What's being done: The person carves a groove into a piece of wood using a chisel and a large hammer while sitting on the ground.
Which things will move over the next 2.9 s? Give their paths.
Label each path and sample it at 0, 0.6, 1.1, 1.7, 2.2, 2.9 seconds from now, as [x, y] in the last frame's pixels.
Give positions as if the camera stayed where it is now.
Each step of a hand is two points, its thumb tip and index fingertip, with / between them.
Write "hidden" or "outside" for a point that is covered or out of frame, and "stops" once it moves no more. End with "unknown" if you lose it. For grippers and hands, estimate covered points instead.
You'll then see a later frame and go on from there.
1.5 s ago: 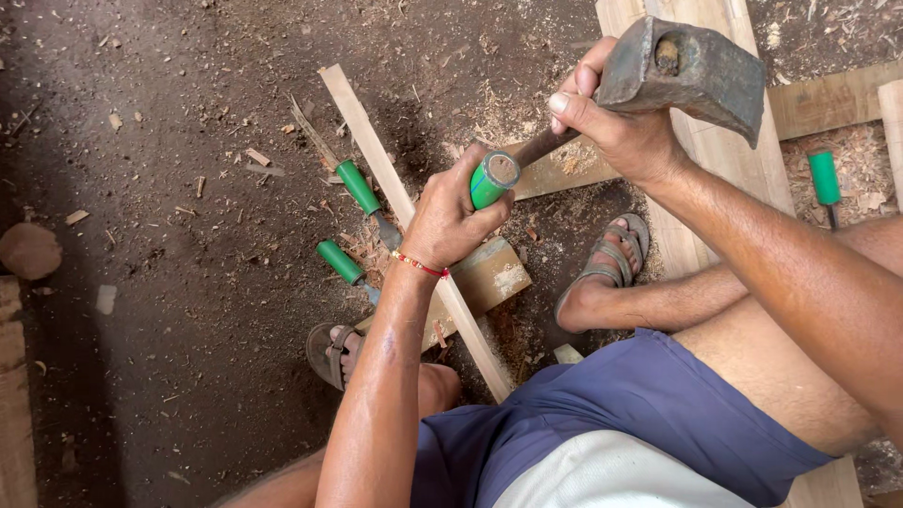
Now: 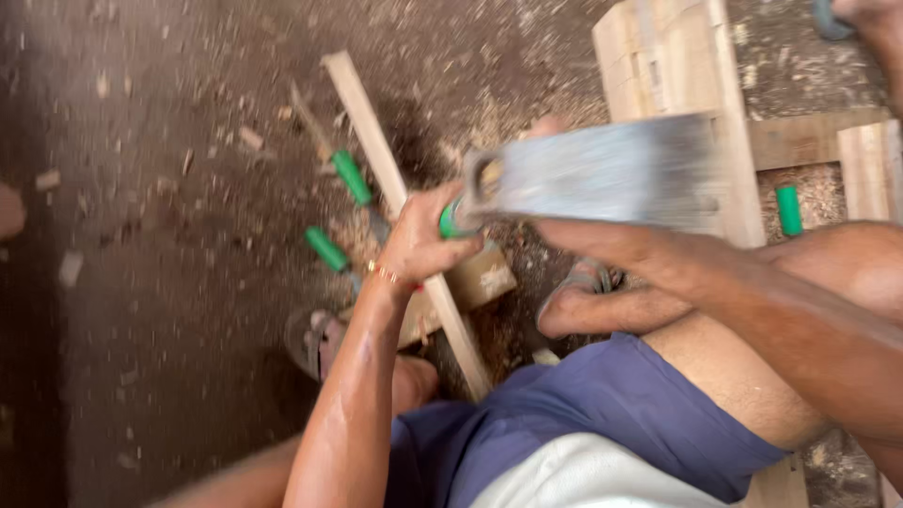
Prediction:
green-handled chisel: [450, 224] [432, 229] [418, 232] [325, 270] [327, 269] [333, 269]
large adze-style hammer with dark handle: [557, 181] [508, 215] [528, 220] [591, 72] [586, 64] [583, 86]
left hand: [476, 245]/[483, 204] [469, 239]/[468, 194] [447, 221]/[433, 209] [321, 240]/[296, 248] [323, 249]/[299, 251] [335, 249]/[310, 255]
right hand: [489, 194]/[519, 178] [461, 243]/[486, 216] [465, 221]/[489, 203] [507, 88]/[533, 78] [505, 87]/[528, 76] [490, 120]/[506, 110]

